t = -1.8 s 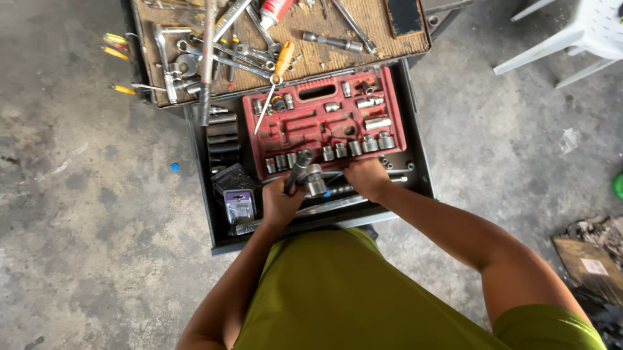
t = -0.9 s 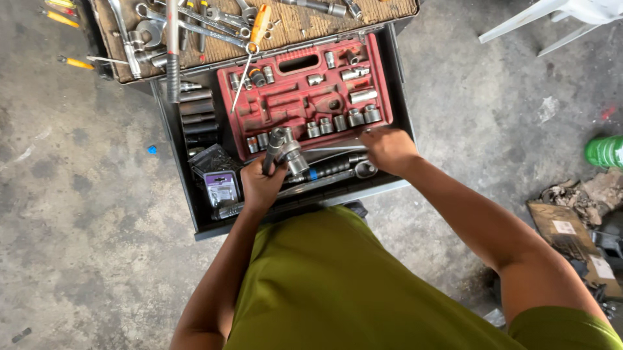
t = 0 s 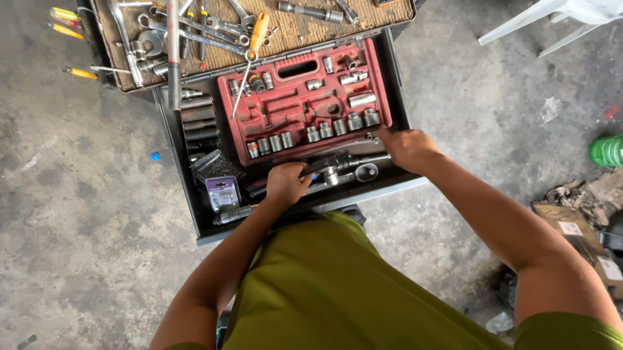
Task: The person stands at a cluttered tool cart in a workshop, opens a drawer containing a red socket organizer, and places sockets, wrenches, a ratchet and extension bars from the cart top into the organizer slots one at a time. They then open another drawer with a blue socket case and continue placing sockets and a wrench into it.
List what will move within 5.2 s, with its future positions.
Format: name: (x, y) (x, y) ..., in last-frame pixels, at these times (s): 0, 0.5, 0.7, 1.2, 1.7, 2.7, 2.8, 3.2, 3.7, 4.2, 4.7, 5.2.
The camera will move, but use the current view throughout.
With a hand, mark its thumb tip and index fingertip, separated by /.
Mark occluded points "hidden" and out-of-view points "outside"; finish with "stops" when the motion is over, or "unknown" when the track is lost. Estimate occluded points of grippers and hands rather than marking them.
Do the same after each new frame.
ratchet with attached socket: (316, 167) (325, 160) (308, 160) (304, 163) (304, 163) (331, 153) (330, 154) (316, 156) stops
white zip ties: (336, 146) (379, 51) outside outside stops
left hand: (313, 176)/(308, 171) (316, 171)/(307, 169) (311, 177)/(305, 172) (272, 187)/(266, 180) (293, 177)/(290, 172) (312, 185)/(309, 176) (315, 190)/(310, 177) (311, 194)/(304, 180) (234, 196)/(221, 181) (226, 163)/(190, 146) (226, 152)/(193, 135) (213, 129)/(176, 116)
right hand: (392, 146)/(382, 136) (452, 38)/(446, 57) outside outside (337, 169)/(335, 146) (368, 157)/(370, 140) (368, 157)/(370, 140) (354, 160)/(355, 143) (365, 172)/(367, 153) (362, 174)/(363, 161) stops

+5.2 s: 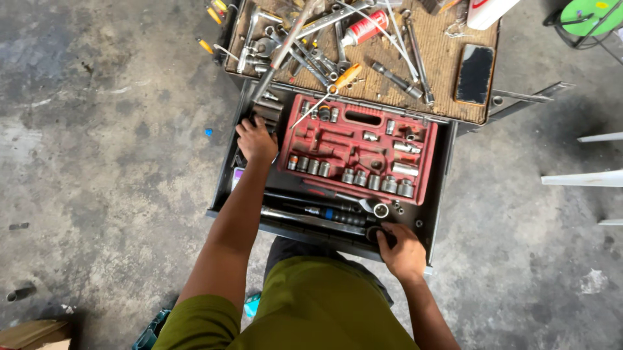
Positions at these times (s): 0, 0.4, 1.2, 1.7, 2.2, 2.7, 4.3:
orange-handled screwdriver: (331, 91) (331, 91) (343, 79) (347, 63) (340, 68) stops
ball-peen hammer: (289, 42) (289, 42) (289, 42) (289, 42) (289, 42) (293, 42) (435, 81)
left hand: (277, 135)/(255, 112) (275, 136)/(252, 121) (319, 96)/(319, 98) (317, 63)/(316, 67) (260, 162)/(255, 155) (264, 77)/(257, 65) (459, 50)/(455, 52)
right hand: (379, 233)/(385, 225) (380, 232)/(385, 225) (383, 232)/(388, 227) (384, 231)/(390, 227) (382, 229)/(386, 226) (386, 217)/(391, 212) (401, 214)/(404, 214)

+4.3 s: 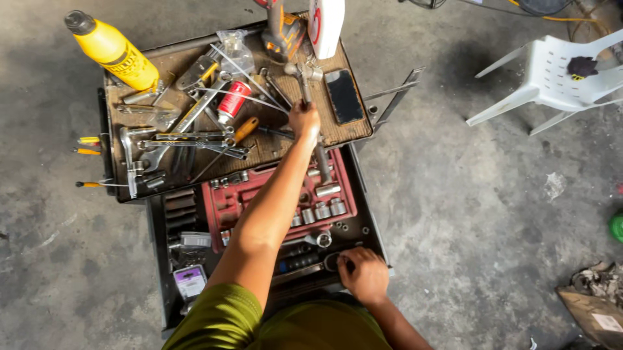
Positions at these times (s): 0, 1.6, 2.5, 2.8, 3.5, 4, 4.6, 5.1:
ratchet with attached socket: (297, 241) (297, 241) (299, 242) (316, 238) (313, 241) stops
ball-peen hammer: (312, 122) (309, 148) stops
chrome breaker bar: hidden (267, 268) (267, 260) (262, 262) (259, 259) (256, 267) stops
right hand: (340, 257)/(343, 255) (333, 263)/(333, 254) (323, 247)/(324, 234) (335, 240)/(339, 228) (300, 271)/(300, 245) (310, 252)/(312, 246) (336, 261)/(331, 251) (340, 261)/(332, 251)

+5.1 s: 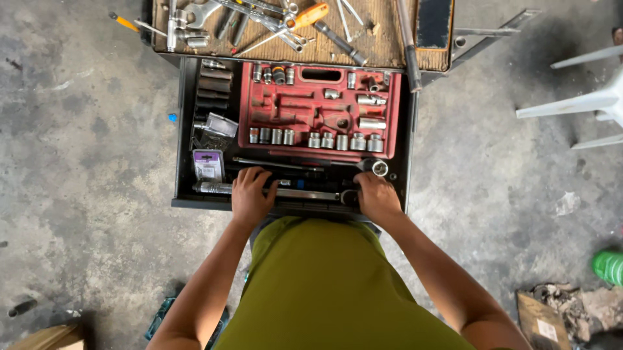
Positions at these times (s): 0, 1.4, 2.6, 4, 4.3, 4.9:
long dark extension bar: (313, 179) (311, 112) (315, 103) (308, 101) (313, 112) (298, 95)
left hand: (277, 182)/(270, 173) (281, 115)/(279, 112) (298, 107)/(296, 82) (259, 76)/(259, 92) (264, 81)/(263, 97) (255, 99)/(254, 86)
right hand: (361, 192)/(357, 180) (339, 124)/(342, 109) (345, 110)/(351, 95) (346, 112)/(346, 103) (358, 126)/(360, 116) (332, 102)/(334, 94)

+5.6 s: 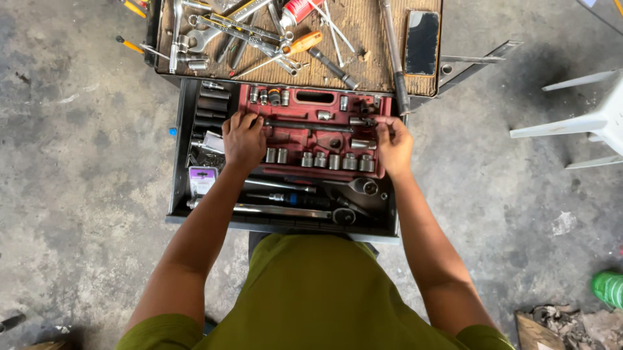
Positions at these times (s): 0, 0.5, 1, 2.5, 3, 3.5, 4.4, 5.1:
long dark extension bar: (308, 125) (298, 125) (286, 128) (291, 119) stops
short extension bar: (328, 63) (328, 63) (328, 63) (339, 65) (275, 137) (245, 134) (232, 173) (233, 154)
chrome socket: (349, 82) (349, 82) (349, 82) hidden hidden (294, 146) (294, 200) (309, 177)
left hand: (263, 130)/(262, 118) (226, 140)/(209, 127) (205, 180)/(192, 171) (211, 187)/(210, 175) (213, 186)/(212, 174) (234, 141)/(242, 121) (222, 181)/(219, 172) (211, 157)/(212, 132)
right hand: (379, 124)/(376, 120) (353, 131)/(353, 124) (311, 132)/(306, 123) (344, 75)/(347, 64) (279, 142)/(280, 131) (295, 116)/(261, 123) (229, 186)/(245, 164) (271, 169)/(276, 152)

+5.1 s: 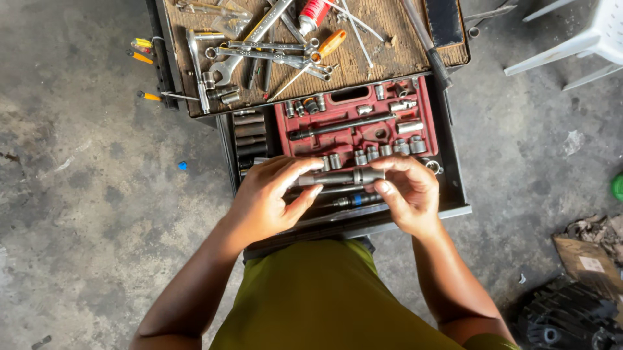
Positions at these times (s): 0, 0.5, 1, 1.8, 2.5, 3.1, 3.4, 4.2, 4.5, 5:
short extension bar: (327, 179) (337, 175) (340, 189) (352, 194) (297, 203) (289, 196) (296, 190) (287, 189) (284, 185) (280, 186)
chrome socket: (369, 176) (384, 168) (370, 172) (381, 179) hidden hidden (349, 156) stops
left hand: (318, 189)/(315, 165) (303, 186)/(297, 174) (332, 202)/(330, 192) (347, 205)/(340, 203) (304, 207)/(293, 213) (294, 201)/(290, 204) (297, 198)/(294, 202) (291, 196)/(288, 201) (287, 194)/(283, 200) (283, 193)/(280, 199)
right hand: (374, 183)/(376, 164) (389, 177)/(390, 159) (381, 172)/(377, 156) (439, 135)/(374, 102) outside/(594, 129) (381, 156)/(384, 140) (349, 164)/(346, 149) (351, 167)/(348, 152) (346, 166)/(349, 157) (346, 160)/(349, 149)

